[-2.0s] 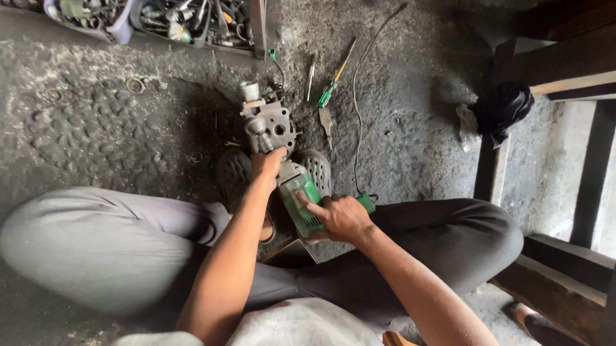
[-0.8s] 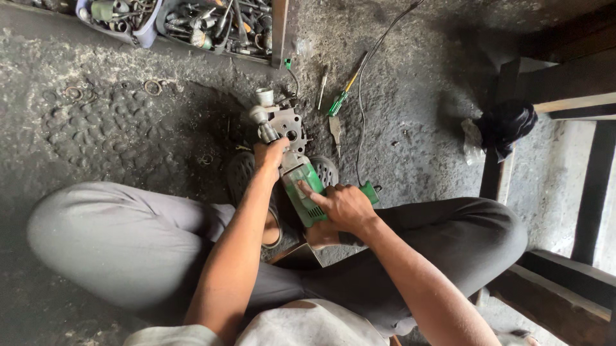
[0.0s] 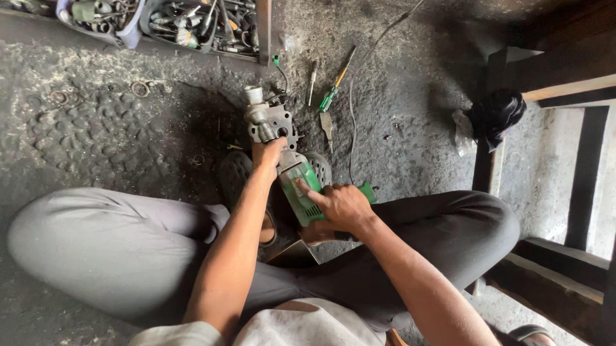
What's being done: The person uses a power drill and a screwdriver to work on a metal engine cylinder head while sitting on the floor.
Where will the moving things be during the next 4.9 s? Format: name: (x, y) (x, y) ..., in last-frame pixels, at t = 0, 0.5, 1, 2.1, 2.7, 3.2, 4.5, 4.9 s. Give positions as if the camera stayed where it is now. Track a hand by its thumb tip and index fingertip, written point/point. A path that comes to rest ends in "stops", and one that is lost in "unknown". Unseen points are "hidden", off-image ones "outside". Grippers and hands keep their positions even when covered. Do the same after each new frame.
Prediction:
green power drill: (301, 187) (301, 184) (300, 184) (317, 191) (308, 190) (306, 185) (300, 167) (322, 186)
wire brush drill attachment: (257, 114) (266, 106) (260, 107) (286, 121) (272, 119) (264, 138) (251, 139) (275, 143)
left hand: (285, 141)/(275, 132) (289, 134)/(278, 128) (285, 133)/(280, 133) (306, 147)/(300, 150) (296, 146)/(292, 149) (287, 151)/(294, 155) (283, 132)/(289, 135) (306, 149)/(311, 153)
right hand: (312, 229)/(298, 179) (315, 220)/(300, 176) (321, 214)/(302, 175) (321, 235)/(319, 180) (316, 236)/(309, 184) (327, 221)/(323, 168) (323, 189)/(304, 145) (342, 217)/(326, 163)

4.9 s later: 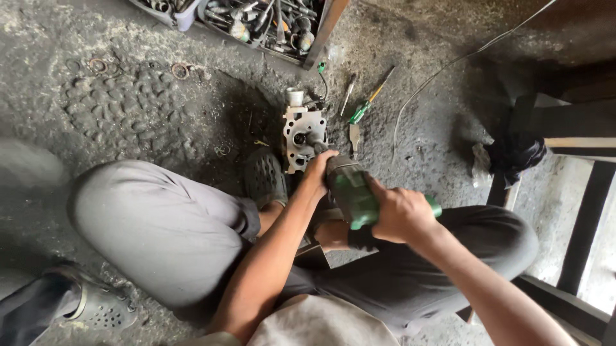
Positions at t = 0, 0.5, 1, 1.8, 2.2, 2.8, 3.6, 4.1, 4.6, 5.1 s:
green power drill: (351, 190) (354, 197) (353, 200) (351, 203) (334, 192) (331, 192) (332, 187) (327, 212) (334, 225) (349, 222)
wire brush drill attachment: (312, 140) (300, 145) (314, 140) (310, 141) (291, 126) (287, 103) (267, 95) (284, 130) (295, 145) (266, 124)
left hand: (336, 151)/(340, 156) (329, 156)/(331, 159) (335, 158)/(335, 162) (331, 159)/(330, 164) (313, 146)/(313, 146) (307, 126)/(308, 128) (313, 123)/(300, 118) (299, 142)/(301, 144) (303, 153)/(308, 157) (275, 134)/(274, 135)
right hand: (375, 223)/(367, 168) (383, 229)/(368, 177) (381, 234)/(371, 182) (382, 237)/(368, 185) (363, 224)/(351, 177) (367, 219)/(348, 182) (358, 206)/(347, 179) (372, 250)/(349, 198) (373, 248)/(355, 212) (377, 253)/(359, 216)

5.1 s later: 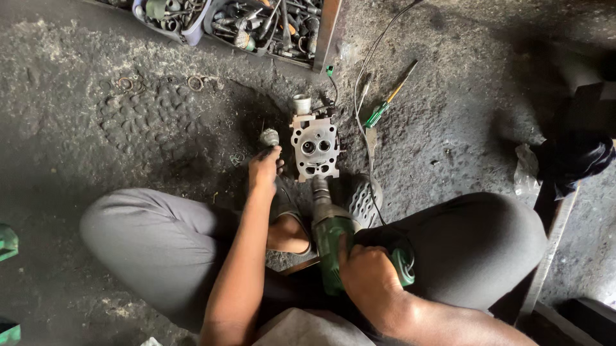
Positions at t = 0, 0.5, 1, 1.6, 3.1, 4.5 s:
green power drill: (334, 240) (343, 229) (342, 225) (347, 220) (427, 158) (416, 149)
wire brush drill attachment: (269, 139) (267, 111) (262, 96) (273, 59) hidden hidden
green-handled screwdriver: (384, 107) (384, 107) (384, 107) (384, 107) (345, 84) (279, 110)
flat metal scraper: (372, 140) (372, 140) (372, 140) (372, 140) (372, 140) (379, 124)
left hand: (278, 149)/(278, 150) (273, 121)/(272, 125) (266, 106)/(267, 111) (274, 71)/(277, 76) (341, 87)/(339, 79) (258, 101)/(254, 97)
right hand: (360, 272)/(344, 234) (365, 261)/(356, 226) (363, 259)/(356, 224) (365, 250)/(362, 221) (408, 191)/(419, 163) (369, 146)/(377, 139)

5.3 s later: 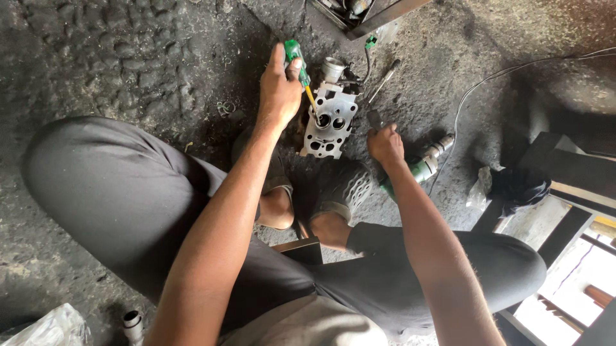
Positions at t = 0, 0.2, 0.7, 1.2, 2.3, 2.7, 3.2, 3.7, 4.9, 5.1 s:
green-handled screwdriver: (302, 75) (305, 77) (310, 76) (318, 73) (325, 65) (328, 68) (326, 67) (323, 74) (316, 78) (317, 83)
flat metal scraper: (374, 120) (372, 120) (370, 118) (342, 45) (309, 38) (292, 28) (288, 30) (281, 62) (249, 37) (241, 66)
left hand: (295, 74)/(283, 45) (301, 68)/(294, 51) (307, 62)/(296, 49) (316, 78)/(316, 61) (320, 78)/(318, 61) (324, 78)/(322, 65) (324, 81)/(320, 67) (326, 78)/(319, 66) (321, 89)/(311, 76) (324, 89)/(312, 75)
right hand: (373, 129)/(391, 131) (370, 130)/(388, 128) (374, 127)/(390, 128) (373, 73)/(381, 68) (338, 47)/(349, 47) (327, 56)/(335, 46) (336, 57)/(339, 53) (320, 71)/(335, 76) (317, 77)/(320, 68) (315, 87)/(324, 81)

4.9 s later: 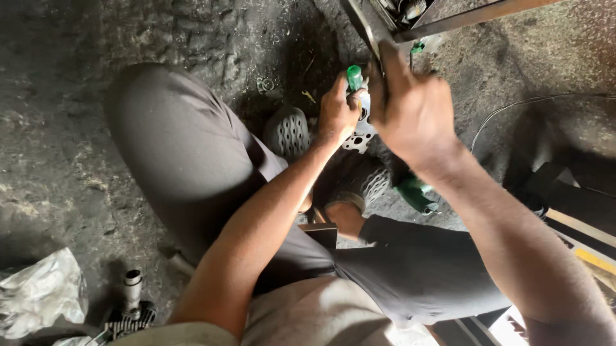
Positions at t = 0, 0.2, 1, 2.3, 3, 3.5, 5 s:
green-handled screwdriver: (354, 82) (354, 86) (353, 94) (340, 110) (344, 133) (346, 139) (358, 162)
flat metal scraper: (364, 31) (353, 59) (358, 91) (316, 130) (343, 152) (343, 161) (370, 198)
left hand: (360, 94)/(353, 78) (362, 94)/(354, 78) (364, 104)/(355, 79) (351, 118)/(347, 111) (357, 136)/(356, 115) (354, 144)/(360, 125) (350, 172)/(374, 172)
right hand: (380, 82)/(382, 73) (376, 91)/(383, 87) (378, 126)/(384, 132) (345, 163)/(353, 138) (358, 180)/(365, 176) (357, 195)/(366, 189) (389, 221)/(394, 218)

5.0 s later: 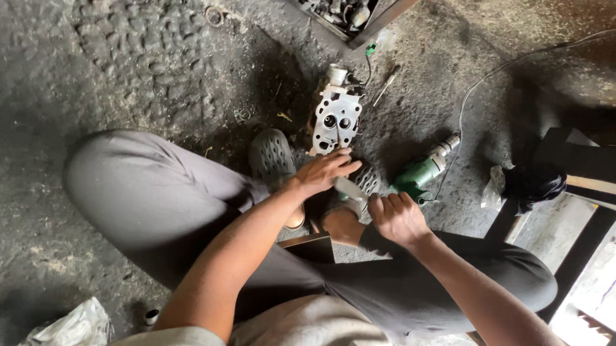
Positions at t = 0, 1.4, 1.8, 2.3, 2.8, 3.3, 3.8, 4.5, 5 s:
green-handled screwdriver: (340, 159) (333, 179) stops
flat metal scraper: (350, 189) (337, 235) (347, 233) (351, 247) (347, 232) (339, 264) (345, 240) (347, 233) (346, 250)
left hand: (336, 169)/(357, 164) (340, 172)/(343, 170) (330, 169)/(345, 168) (335, 168)/(343, 168) (330, 166)/(338, 167) (345, 178)/(334, 171) stops
right hand: (374, 208)/(377, 203) (370, 236)/(372, 223) (377, 221)/(385, 216) (381, 225)/(387, 221) (380, 222)/(388, 219) (364, 252)/(367, 253) (358, 230)/(360, 230) (361, 230)/(364, 225) (357, 253)/(373, 256)

